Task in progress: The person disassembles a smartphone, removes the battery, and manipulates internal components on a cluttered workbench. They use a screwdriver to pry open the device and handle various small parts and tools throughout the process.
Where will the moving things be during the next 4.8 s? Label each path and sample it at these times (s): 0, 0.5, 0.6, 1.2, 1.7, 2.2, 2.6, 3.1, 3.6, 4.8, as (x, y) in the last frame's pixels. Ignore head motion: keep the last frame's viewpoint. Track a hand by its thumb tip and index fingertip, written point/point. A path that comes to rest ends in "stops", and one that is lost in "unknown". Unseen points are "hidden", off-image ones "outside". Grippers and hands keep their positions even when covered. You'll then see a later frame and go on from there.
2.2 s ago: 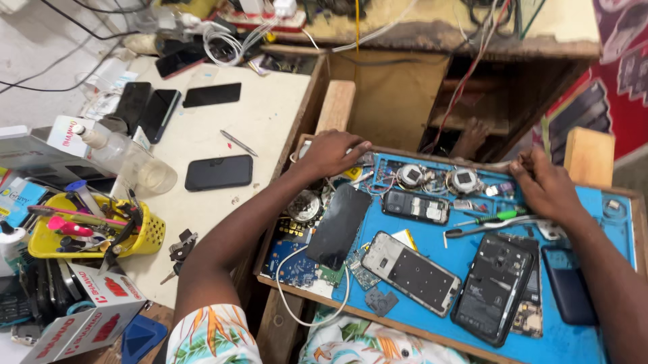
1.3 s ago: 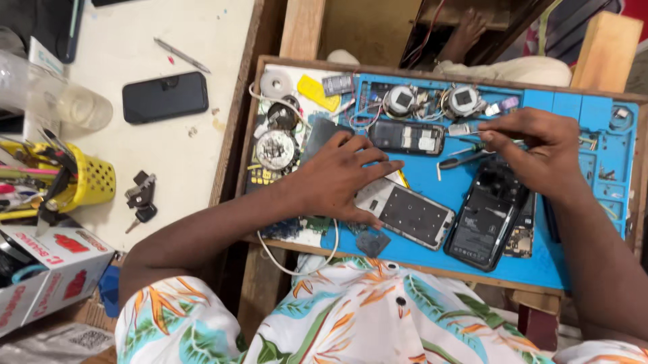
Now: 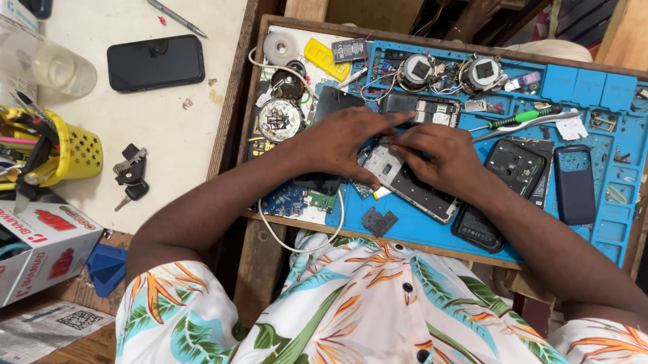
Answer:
silver and black smartphone frame: (413, 184) (409, 184) (407, 184) (410, 179) (412, 171) (412, 175) (415, 177) (416, 178) (416, 177) (418, 171)
thin metal pry tool: (395, 146) (386, 148) (384, 148) (387, 145) (382, 151) hidden hidden hidden hidden hidden
left hand: (375, 190)/(412, 108) (371, 191)/(411, 108) (372, 191)/(411, 106) (377, 188)/(408, 102) (377, 185)/(405, 96) (382, 188)/(403, 97) (386, 191)/(403, 99) (383, 188)/(403, 94) stops
right hand: (395, 154)/(397, 144) (390, 161)/(393, 153) (386, 165)/(388, 154) (389, 157)/(393, 148) (387, 165)/(393, 157) (393, 150)/(398, 142) (392, 153)/(397, 147) (395, 155)/(396, 147) (392, 161)/(394, 154) (390, 163)/(391, 156)

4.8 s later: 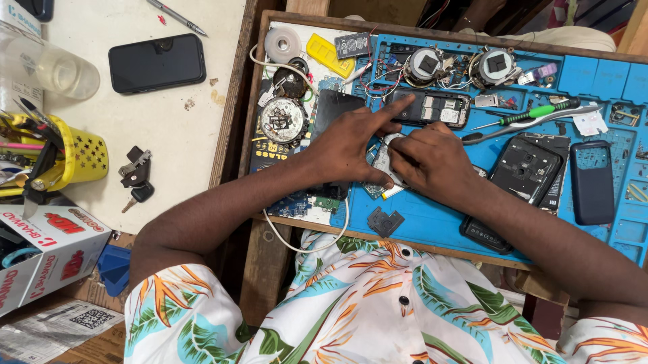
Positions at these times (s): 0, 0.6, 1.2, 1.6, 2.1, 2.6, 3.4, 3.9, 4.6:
silver and black smartphone frame: (425, 170) (426, 168) (424, 170) (426, 169) (423, 172) (423, 173) (421, 173) (423, 174) (427, 186)
left hand: (389, 188)/(407, 91) (388, 188)/(407, 93) (388, 188)/(407, 94) (390, 189)/(408, 92) (388, 187)/(406, 92) (389, 188)/(407, 92) (386, 186)/(405, 91) (387, 187)/(406, 92) (383, 192)/(410, 111)
right hand: (394, 164)/(396, 156) (395, 159)/(395, 150) (392, 168)/(393, 156) (395, 160)/(397, 148) (395, 158)/(395, 144) (399, 159)/(394, 142) (406, 165)/(389, 151) (409, 161)/(390, 144) (399, 160)/(396, 146)

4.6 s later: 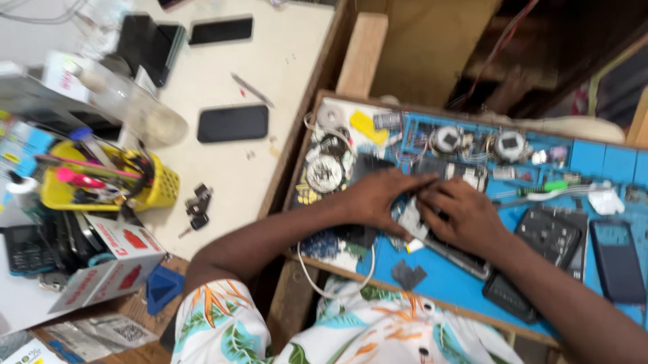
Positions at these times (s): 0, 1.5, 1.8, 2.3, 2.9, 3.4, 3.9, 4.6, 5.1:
silver and black smartphone frame: (447, 238) (455, 216) (456, 215) (453, 215) stops

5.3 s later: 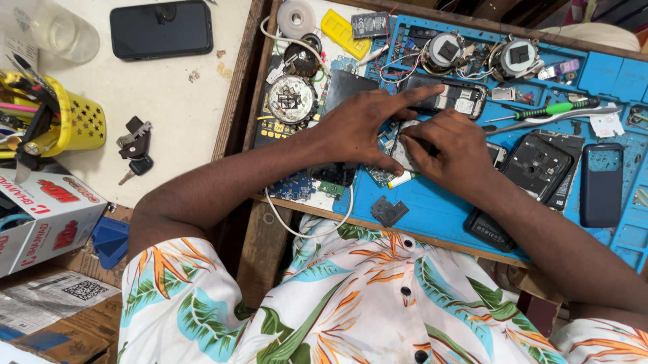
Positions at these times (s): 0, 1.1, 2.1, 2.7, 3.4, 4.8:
silver and black smartphone frame: (450, 152) (449, 153) (449, 152) (450, 151) (451, 150) (441, 169)
right hand: (406, 142)/(408, 135) (408, 152)/(412, 145) (405, 151)/(410, 143) (406, 166)/(406, 158) (407, 166)/(405, 159) (431, 141)/(411, 129)

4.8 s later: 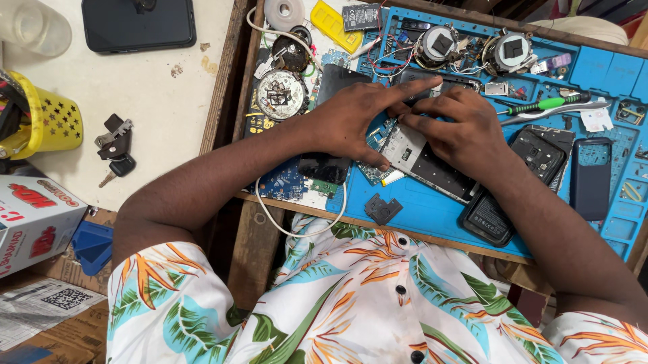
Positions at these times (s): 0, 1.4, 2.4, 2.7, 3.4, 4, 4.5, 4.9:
left hand: (384, 173)/(434, 73) (384, 173)/(426, 67) (385, 176)/(427, 58) stops
right hand: (425, 132)/(405, 120) (420, 131)/(401, 117) (423, 126)/(409, 113) (424, 128)/(405, 112) (414, 144)/(396, 127) (419, 134)/(402, 114) stops

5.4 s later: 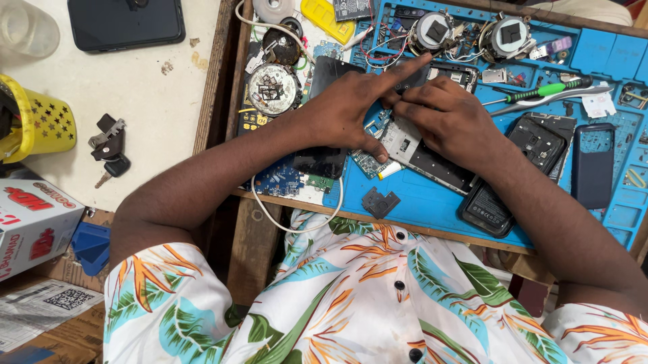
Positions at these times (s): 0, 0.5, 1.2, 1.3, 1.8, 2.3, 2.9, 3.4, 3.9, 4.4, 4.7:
right hand: (413, 127)/(396, 107) (415, 125)/(398, 109) (414, 124)/(399, 109) (415, 125)/(398, 110) (415, 125)/(398, 110) (415, 125)/(399, 110) (411, 128)/(397, 113) (422, 112)/(416, 98) (406, 124)/(408, 113) (398, 131)/(400, 115) (408, 136)/(397, 116)

